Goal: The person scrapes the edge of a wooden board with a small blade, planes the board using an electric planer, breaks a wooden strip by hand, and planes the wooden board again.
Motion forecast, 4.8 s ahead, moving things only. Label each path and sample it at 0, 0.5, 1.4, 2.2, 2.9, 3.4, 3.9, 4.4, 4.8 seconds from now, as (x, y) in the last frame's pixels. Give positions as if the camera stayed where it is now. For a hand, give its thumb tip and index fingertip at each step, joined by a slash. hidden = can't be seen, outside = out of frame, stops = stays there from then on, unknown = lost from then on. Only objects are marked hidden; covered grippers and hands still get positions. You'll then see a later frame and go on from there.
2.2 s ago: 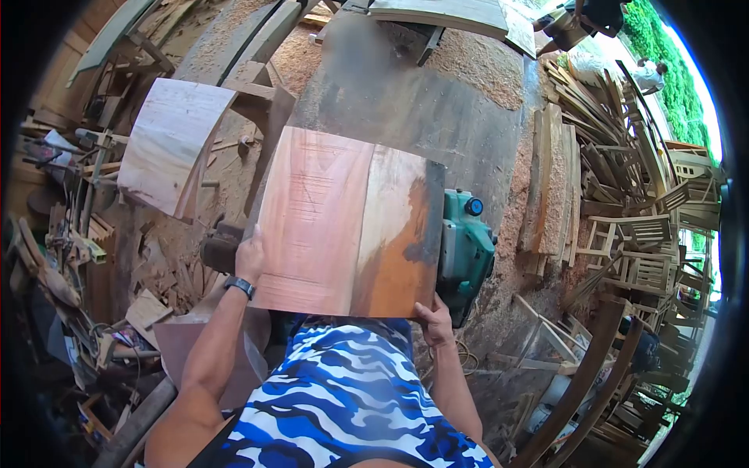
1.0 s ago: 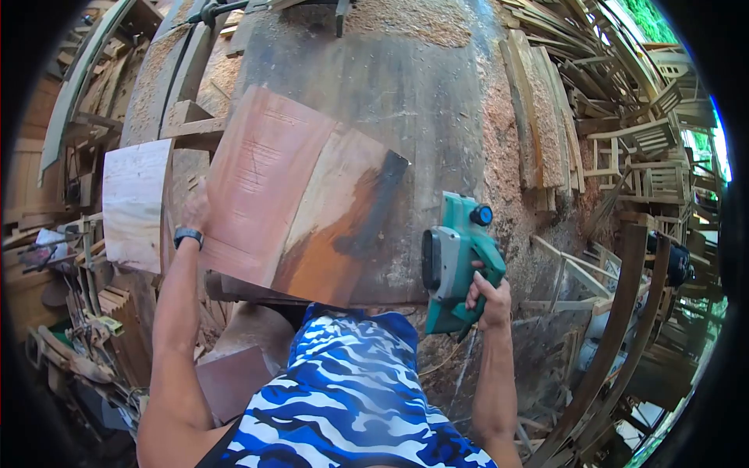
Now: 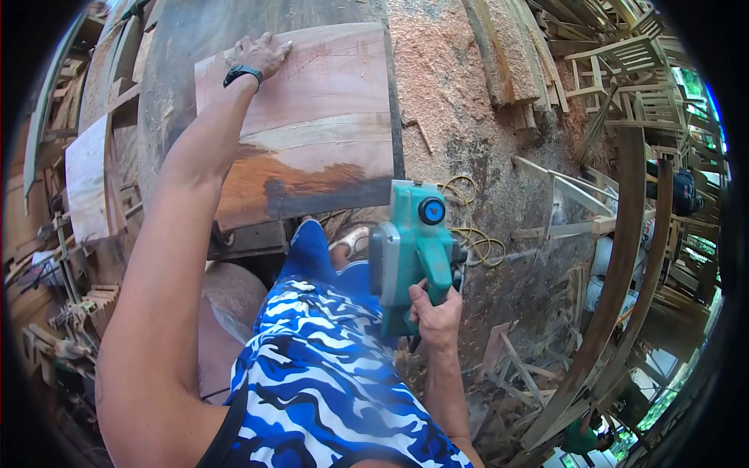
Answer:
wide pinkish wooden board with orange and dark stain: (298, 126) (293, 102) (278, 92) (278, 97) (278, 102) (282, 98) (278, 100) (280, 104) (309, 38)
teal electric planer: (414, 255) (405, 206) (402, 223) (397, 192) (386, 100) (399, 228) (388, 128) (397, 211) (399, 195)
left hand: (291, 42)/(267, 30) (304, 45)/(283, 27) (299, 41)/(284, 27) unknown
right hand: (409, 285)/(416, 290) (396, 234)/(404, 241) (395, 255)/(403, 264) (390, 218)/(401, 227) (380, 85)/(389, 98) (393, 263)/(401, 272) (387, 131)/(394, 138) (390, 243)/(401, 247) (376, 242)/(392, 222)

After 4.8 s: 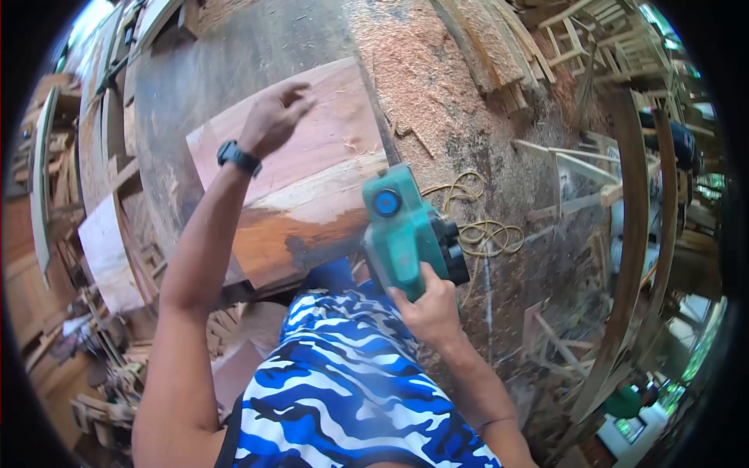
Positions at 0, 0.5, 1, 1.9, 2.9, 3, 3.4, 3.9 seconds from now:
teal electric planer: (407, 236) (404, 246) (402, 249) (393, 243) (379, 240) (365, 222) (342, 186) (379, 231)
left hand: (309, 101)/(304, 88) (353, 227)/(382, 213) (332, 216)/(343, 221) (382, 172)/(400, 171) (219, 142)/(190, 153) stops
right hand: (394, 285)/(405, 264) (370, 289)/(368, 270) (366, 291)/(364, 276) (370, 290)/(368, 280) (386, 271)/(392, 258) (371, 248)/(378, 235) (342, 200)/(353, 193) (392, 265)/(397, 254)

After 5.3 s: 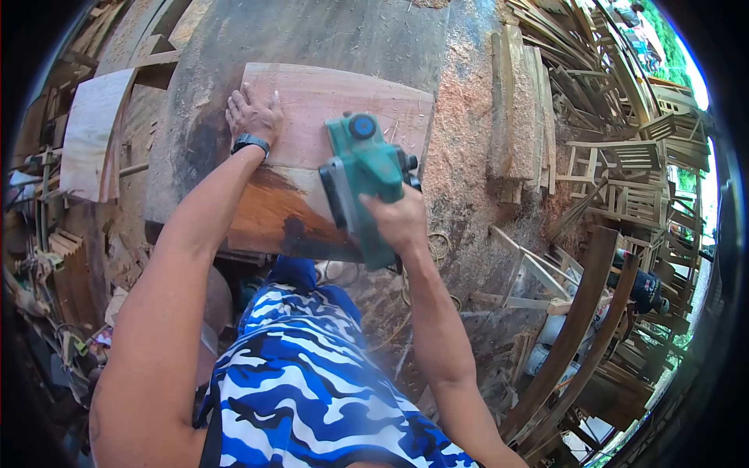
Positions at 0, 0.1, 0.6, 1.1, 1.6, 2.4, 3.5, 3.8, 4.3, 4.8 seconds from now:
wide pinkish wooden board with orange and dark stain: hidden hidden (325, 163) (327, 162) (328, 161) (304, 149) (284, 153) (328, 159) (333, 141) (324, 141)
teal electric planer: (367, 184) (366, 180) (388, 292) (382, 214) (373, 227) (343, 181) (332, 172) (343, 250) (322, 203) (357, 221)
right hand: (366, 198)/(376, 193) (365, 192)/(374, 189) (386, 326)/(394, 321) (380, 232)/(389, 227) (367, 251)/(375, 246) (338, 192)/(347, 188) (323, 185)/(333, 177) (332, 286)/(341, 273) (310, 223)/(321, 215) (347, 242)/(362, 231)

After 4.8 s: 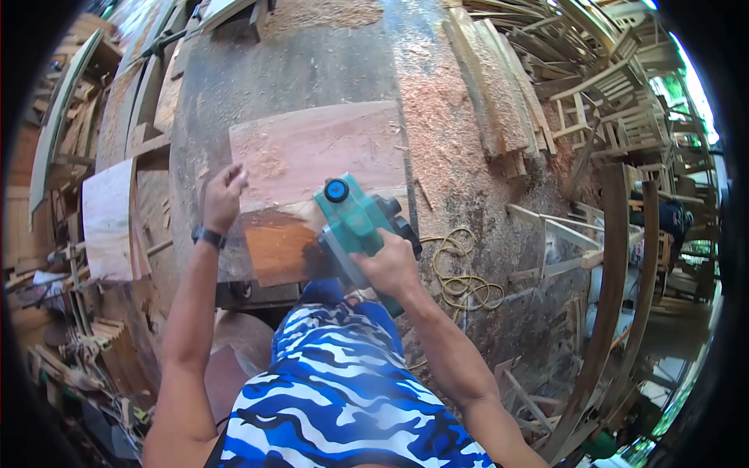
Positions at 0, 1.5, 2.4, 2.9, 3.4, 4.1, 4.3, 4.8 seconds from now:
teal electric planer: (363, 234) (280, 192) (206, 188) (229, 186) stops
left hand: (243, 170)/(241, 160) (266, 296)/(258, 298) (271, 301)/(262, 306) (328, 318)/(309, 309) (435, 337)/(420, 326) (457, 279)/(445, 274) (450, 259)/(438, 258) (410, 221)/(403, 224)
right hand: (353, 251)/(365, 240) (253, 216)/(256, 194) (213, 190)/(209, 151) (445, 274)/(457, 256) (481, 391)/(479, 395) (512, 328)/(510, 326) (511, 313)/(509, 313) (466, 286)/(475, 275)

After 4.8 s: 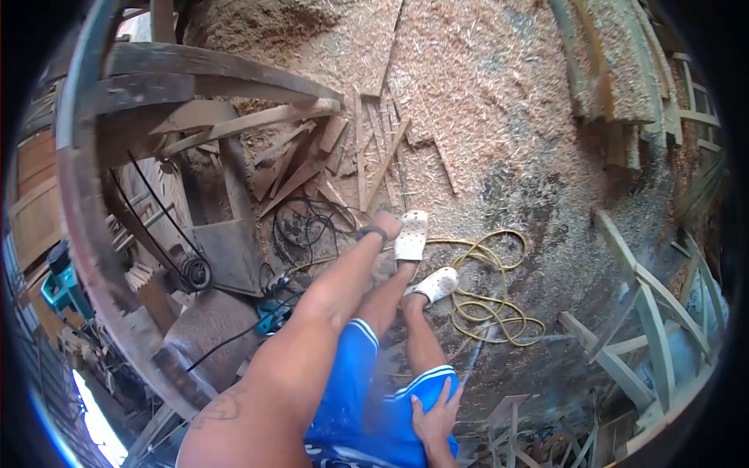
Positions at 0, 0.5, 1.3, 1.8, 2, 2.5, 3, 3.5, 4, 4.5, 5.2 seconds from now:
thin wooden strip: (382, 152) (381, 153) (520, 446) outside outside outside outside outside outside outside (140, 442)
left hand: (401, 223)/(393, 223) (392, 197)/(389, 197) (412, 438)/(426, 434) outside outside outside outside outside outside unknown
right hand: (417, 396)/(451, 378) (436, 384)/(467, 365) (521, 435)/(531, 396) outside outside outside unknown

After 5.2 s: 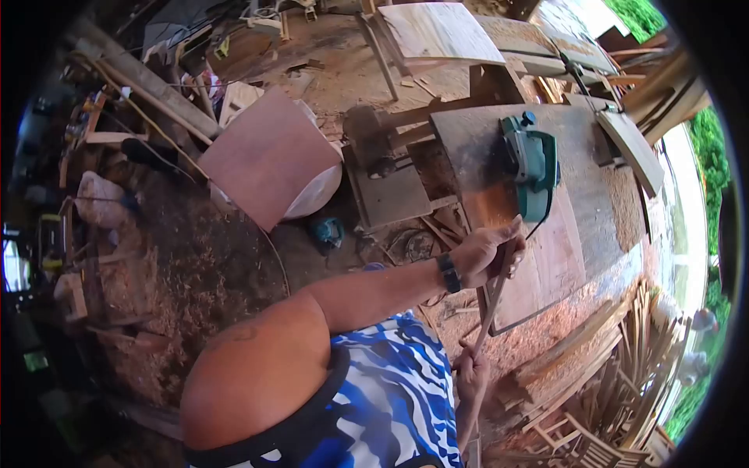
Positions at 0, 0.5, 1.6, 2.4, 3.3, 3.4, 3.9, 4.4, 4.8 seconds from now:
thin wooden strip: (494, 298) (434, 315) (264, 421) (161, 417) (128, 383) (128, 382) (130, 380) (136, 402) (151, 429)
left hand: (514, 211)/(517, 240) (417, 228)/(422, 260) (221, 385)/(229, 370) (129, 395)/(131, 391) (111, 380)/(113, 380) (111, 381)/(113, 380) (114, 387)/(116, 386) (124, 410)/(127, 411) (143, 441)/(146, 442)
right hand: (466, 347)/(461, 340) (434, 345)/(432, 344) (249, 398)/(246, 382) (129, 391)/(131, 389) (109, 377)/(111, 375) (109, 378)/(111, 375) (117, 379)/(119, 378) (121, 406)/(122, 405) (139, 438)/(139, 438)

